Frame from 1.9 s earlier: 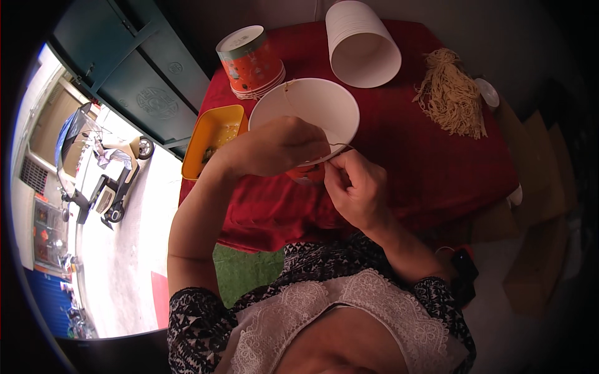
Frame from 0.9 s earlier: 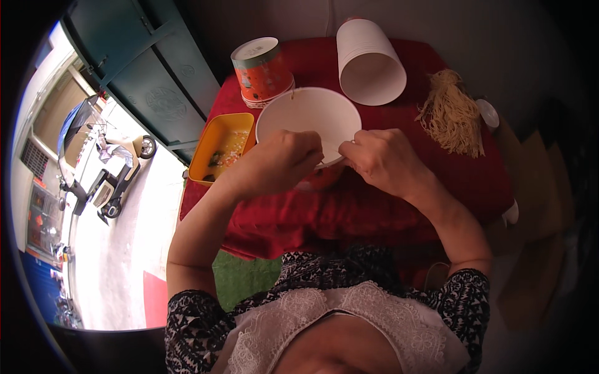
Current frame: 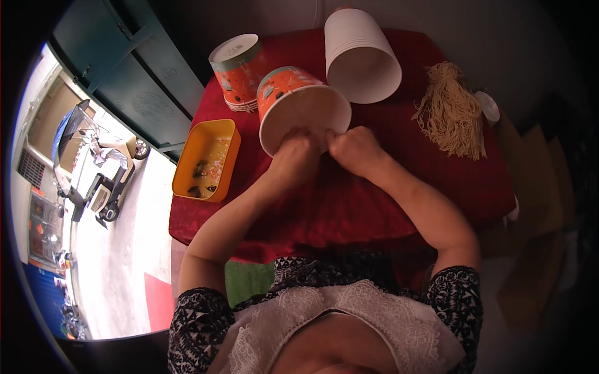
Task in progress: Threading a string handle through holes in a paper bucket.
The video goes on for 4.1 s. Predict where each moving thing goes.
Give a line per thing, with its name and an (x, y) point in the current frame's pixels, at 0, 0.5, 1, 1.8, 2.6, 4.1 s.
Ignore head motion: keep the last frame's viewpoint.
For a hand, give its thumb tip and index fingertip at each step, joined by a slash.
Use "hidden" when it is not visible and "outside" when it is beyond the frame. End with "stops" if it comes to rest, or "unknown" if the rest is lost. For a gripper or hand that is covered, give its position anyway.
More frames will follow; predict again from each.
orange patterned paper bucket: (301, 108) (299, 115) (298, 115) (299, 115) (297, 116) (289, 118)
beige string handle: (303, 125) (307, 136) (306, 138) (308, 170) (288, 177) (295, 175)
left hand: (311, 149)/(312, 146) (318, 147)/(319, 147) (322, 141)/(321, 151) (325, 154)/(325, 148) (324, 151)/(325, 150) (317, 151)/(318, 145)
right hand: (340, 141)/(339, 141) (345, 150)/(330, 128) (343, 151)/(330, 130) (306, 194)/(291, 189) (331, 145)/(328, 141) (331, 140)/(328, 136)

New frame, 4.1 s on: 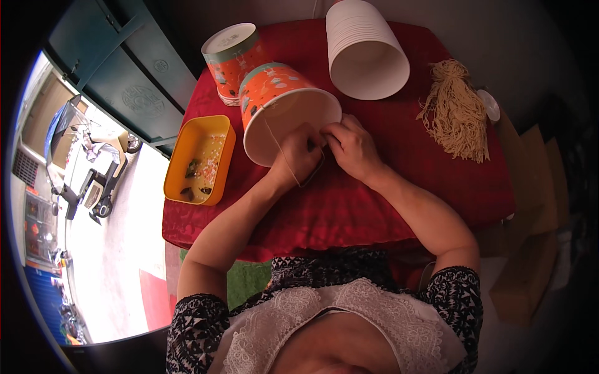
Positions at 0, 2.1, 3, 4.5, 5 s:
beige string handle: (293, 173) (291, 174) (286, 166) (304, 152) (304, 149)
right hand: (331, 136)/(328, 132) (328, 149)/(328, 145) (332, 149)/(329, 148) (332, 138)/(332, 129) (341, 141)/(340, 141)

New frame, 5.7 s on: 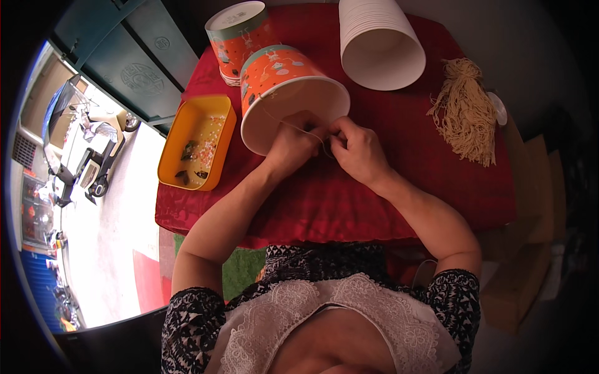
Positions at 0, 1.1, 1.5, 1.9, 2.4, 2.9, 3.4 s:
left hand: (324, 129)/(323, 132) (317, 136)/(317, 134) (318, 140)/(317, 137) (317, 135)/(317, 134) stops

